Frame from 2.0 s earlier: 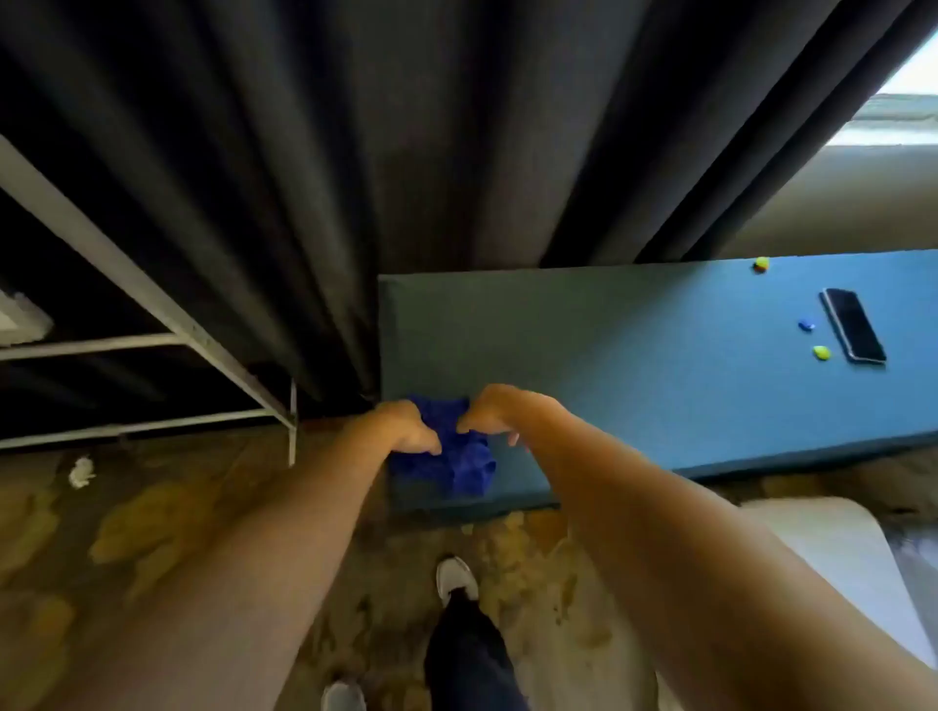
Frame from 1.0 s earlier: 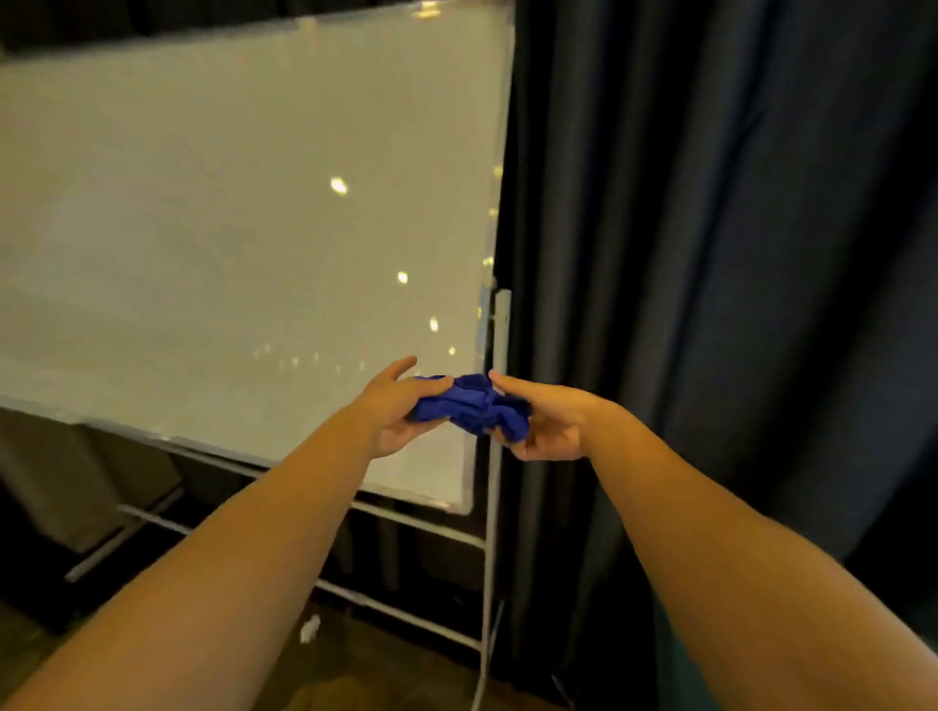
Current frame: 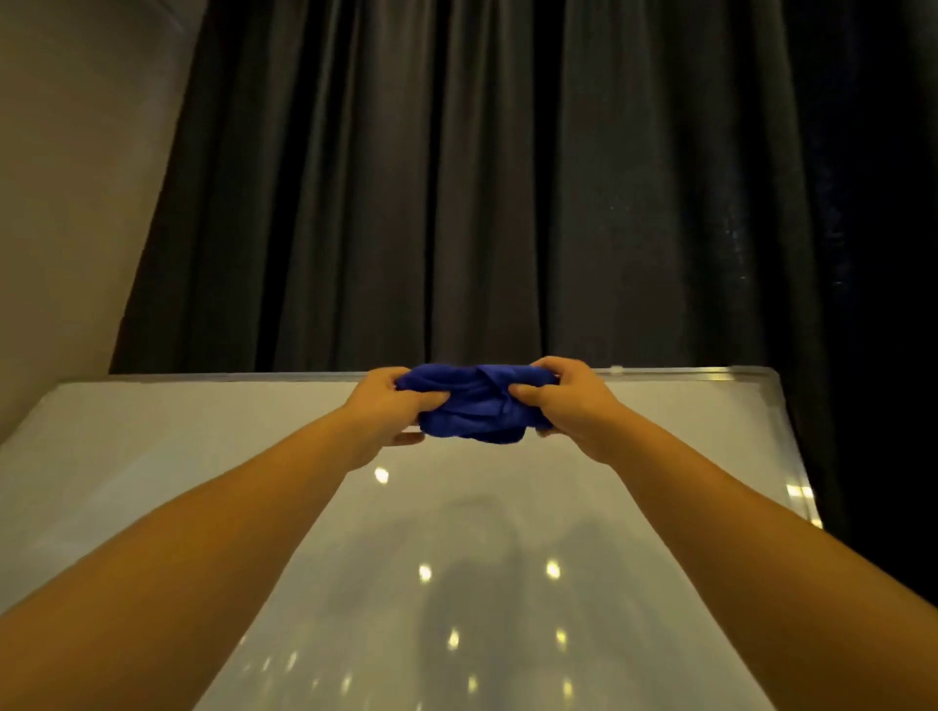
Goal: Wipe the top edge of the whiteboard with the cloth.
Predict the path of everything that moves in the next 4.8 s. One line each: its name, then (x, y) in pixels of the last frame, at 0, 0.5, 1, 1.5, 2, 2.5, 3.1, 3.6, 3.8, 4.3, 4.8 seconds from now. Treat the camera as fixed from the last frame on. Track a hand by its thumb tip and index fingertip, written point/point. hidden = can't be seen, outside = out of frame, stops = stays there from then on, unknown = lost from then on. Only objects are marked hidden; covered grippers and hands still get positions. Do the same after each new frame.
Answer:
blue cloth: (476, 402) (427, 361) (411, 367) (430, 376) (429, 378) (454, 380) (574, 374) (668, 375) (618, 383) (731, 371) (736, 401)
left hand: (447, 397)/(440, 383) (410, 357)/(399, 354) (390, 363)/(381, 371) (416, 411)/(414, 384) (430, 415)/(414, 374) (445, 414)/(418, 367) (514, 436)/(484, 377) (586, 443)/(547, 375) (611, 445)/(569, 374) (611, 443)/(569, 374) (681, 477)/(645, 388)
right hand: (511, 388)/(513, 381) (456, 349)/(451, 334) (381, 407)/(406, 362) (407, 406)/(406, 371) (399, 406)/(415, 374) (427, 411)/(447, 377) (559, 412)/(576, 376) (638, 414)/(668, 377) (582, 425)/(615, 386) (719, 380)/(726, 394) (702, 423)/(737, 396)

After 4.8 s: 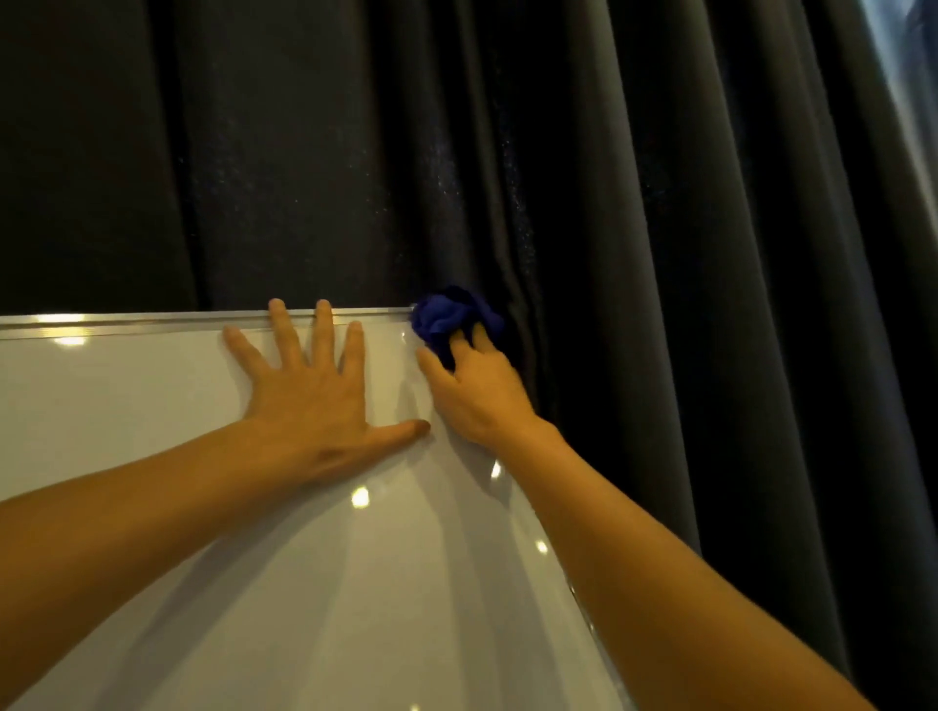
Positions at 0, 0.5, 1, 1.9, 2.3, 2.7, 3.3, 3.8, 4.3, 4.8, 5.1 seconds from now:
blue cloth: (456, 321) (524, 425) (522, 450) outside outside outside outside outside outside outside outside
left hand: (423, 418)/(353, 312) (446, 453)/(409, 341) (442, 492)/(418, 375) (512, 586)/(504, 472) (538, 667)/(540, 529) outside/(624, 684) outside outside outside outside outside
right hand: (427, 350)/(451, 317) (458, 389)/(489, 373) (440, 445)/(491, 389) (596, 664)/(639, 635) outside outside outside outside outside outside outside

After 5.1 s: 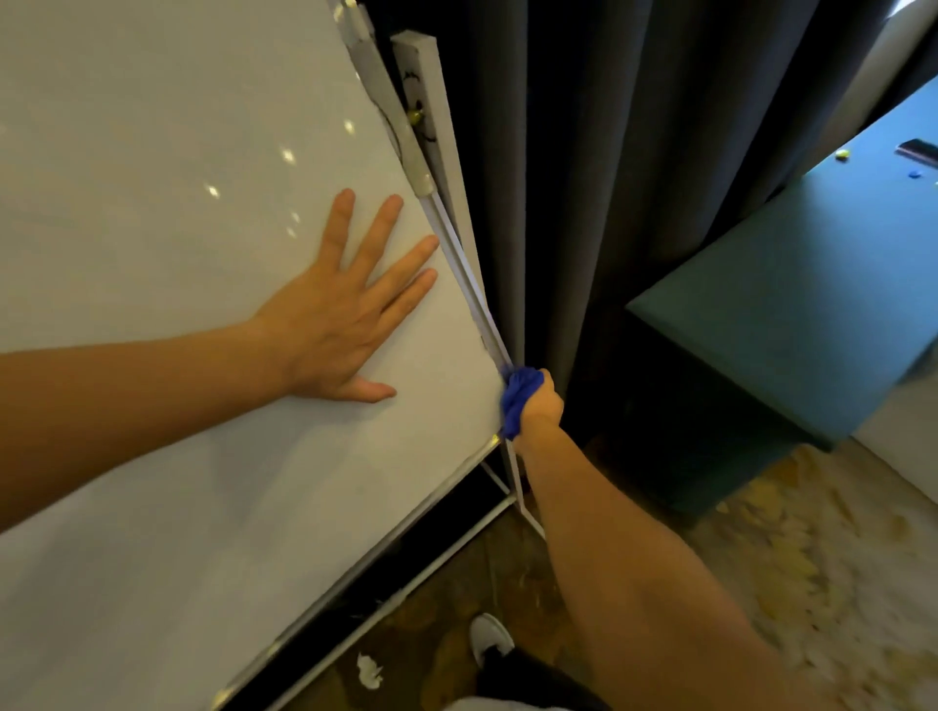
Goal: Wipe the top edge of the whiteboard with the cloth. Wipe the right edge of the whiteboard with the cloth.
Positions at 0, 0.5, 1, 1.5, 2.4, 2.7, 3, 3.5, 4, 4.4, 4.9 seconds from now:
blue cloth: (520, 400) (581, 451) (572, 457) (529, 544) (437, 621) (362, 674) (442, 600) (414, 620) outside outside outside
left hand: (409, 386)/(433, 256) (455, 444)/(489, 304) (521, 560)/(441, 519) (455, 603)/(477, 516) (473, 597)/(450, 571) (474, 473)/(500, 541) (479, 456)/(517, 525) (464, 450)/(502, 521) (408, 504)/(449, 575) (314, 593)/(368, 649) outside
right hand: (534, 381)/(521, 382) (587, 427)/(575, 428) (566, 431)/(542, 456) (508, 565)/(496, 550) (492, 557)/(488, 607) (437, 610)/(401, 685) (427, 560)/(452, 585) (452, 575)/(440, 626) (332, 677)/outside outside outside

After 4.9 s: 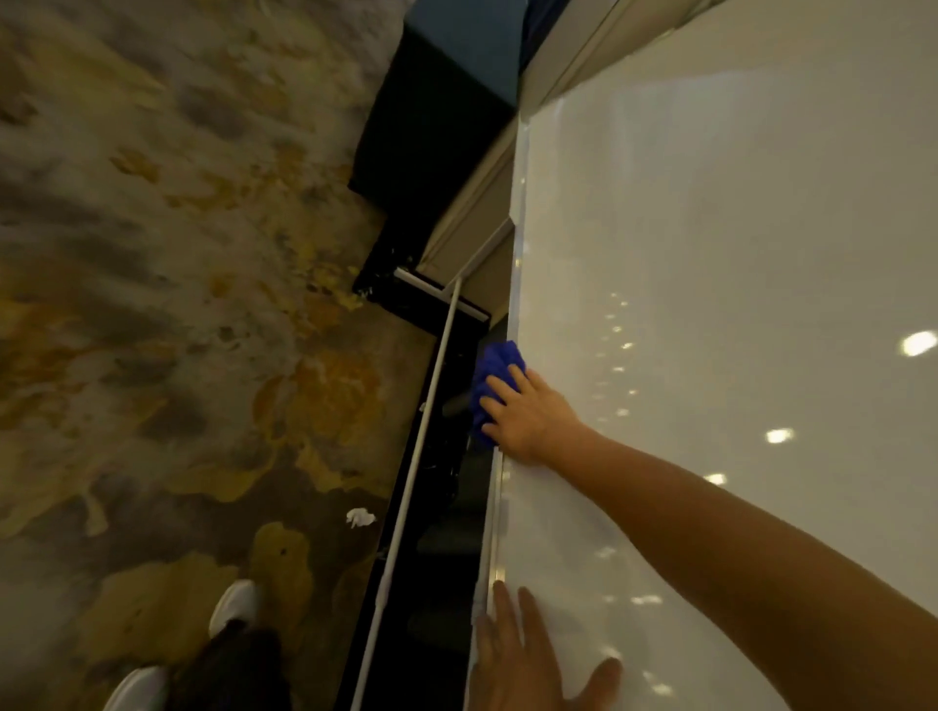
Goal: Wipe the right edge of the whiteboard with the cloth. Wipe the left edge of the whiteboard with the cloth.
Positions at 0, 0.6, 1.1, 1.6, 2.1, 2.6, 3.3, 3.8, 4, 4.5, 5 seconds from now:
blue cloth: (498, 387) (506, 311) (538, 254) (538, 187) (541, 128) (595, 89) (652, 42) (711, 5) (688, 5) outside outside
left hand: (636, 647)/(515, 571) (590, 349)/(531, 339) (585, 269)/(551, 286) (548, 176)/(517, 167) (550, 117)/(524, 121) (570, 121)/(557, 125) (582, 87)/(557, 127) (647, 20)/(658, 18) (675, 29)/(688, 19) outside outside
right hand: (483, 422)/(480, 392) (500, 339)/(493, 320) (542, 267)/(532, 255) (532, 207)/(527, 192) (533, 142)/(531, 130) (579, 96)/(587, 84) (630, 52)/(650, 46) outside (699, 15)/outside outside outside

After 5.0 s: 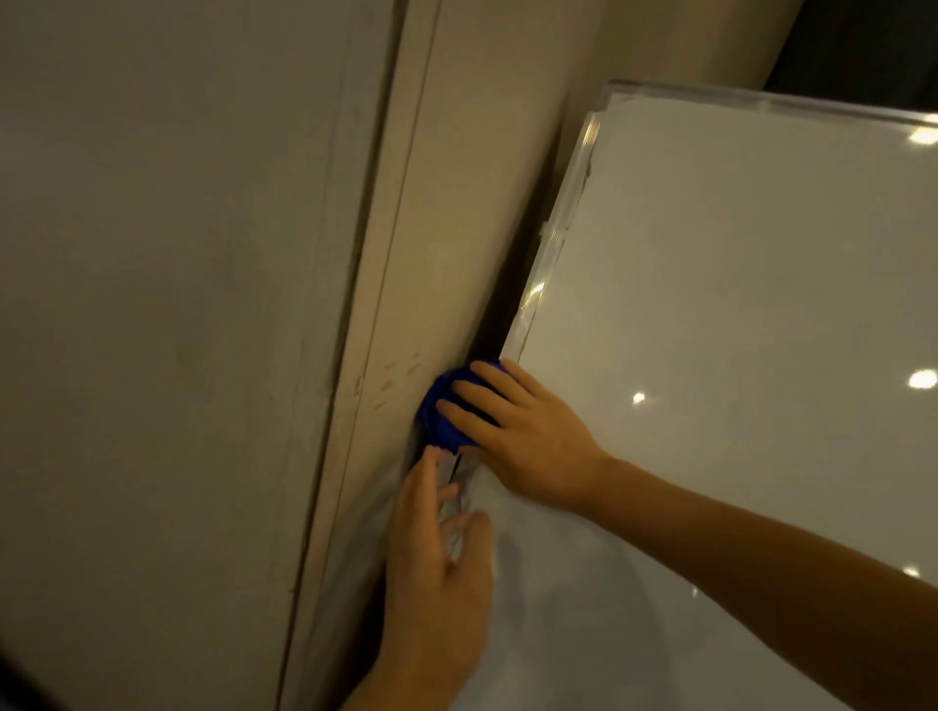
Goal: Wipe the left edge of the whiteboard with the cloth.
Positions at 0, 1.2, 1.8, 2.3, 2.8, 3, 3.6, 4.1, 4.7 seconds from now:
blue cloth: (457, 406) (606, 153) (625, 99) (630, 88) (825, 79) outside outside outside outside
left hand: (485, 508)/(448, 437) (600, 382)/(532, 330) (635, 309)/(566, 246) (668, 235)/(611, 163) (795, 154)/(758, 71) (891, 151)/(842, 70) outside outside outside
right hand: (470, 436)/(450, 399) (629, 206)/(606, 161) (644, 148)/(622, 100) (648, 143)/(627, 98) (833, 148)/(832, 81) outside outside outside outside

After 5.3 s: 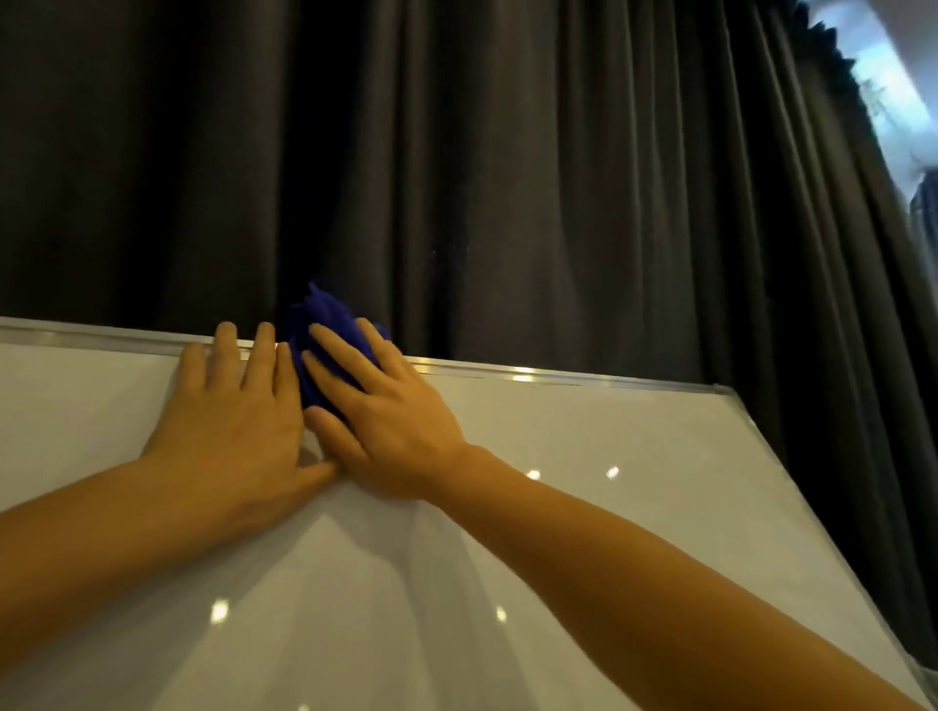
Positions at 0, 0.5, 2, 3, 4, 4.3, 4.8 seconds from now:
blue cloth: (331, 352) (612, 377) (706, 383) (752, 398) (877, 573) outside outside
left hand: (359, 439)/(290, 335) (500, 449)/(438, 367) (699, 461)/(639, 402) (763, 487)/(707, 424) (897, 702)/(859, 600) outside/(881, 662) outside
right hand: (311, 411)/(311, 354) (577, 393)/(580, 378) (685, 405)/(680, 384) (743, 415)/(735, 398) (853, 585)/(841, 588) outside outside

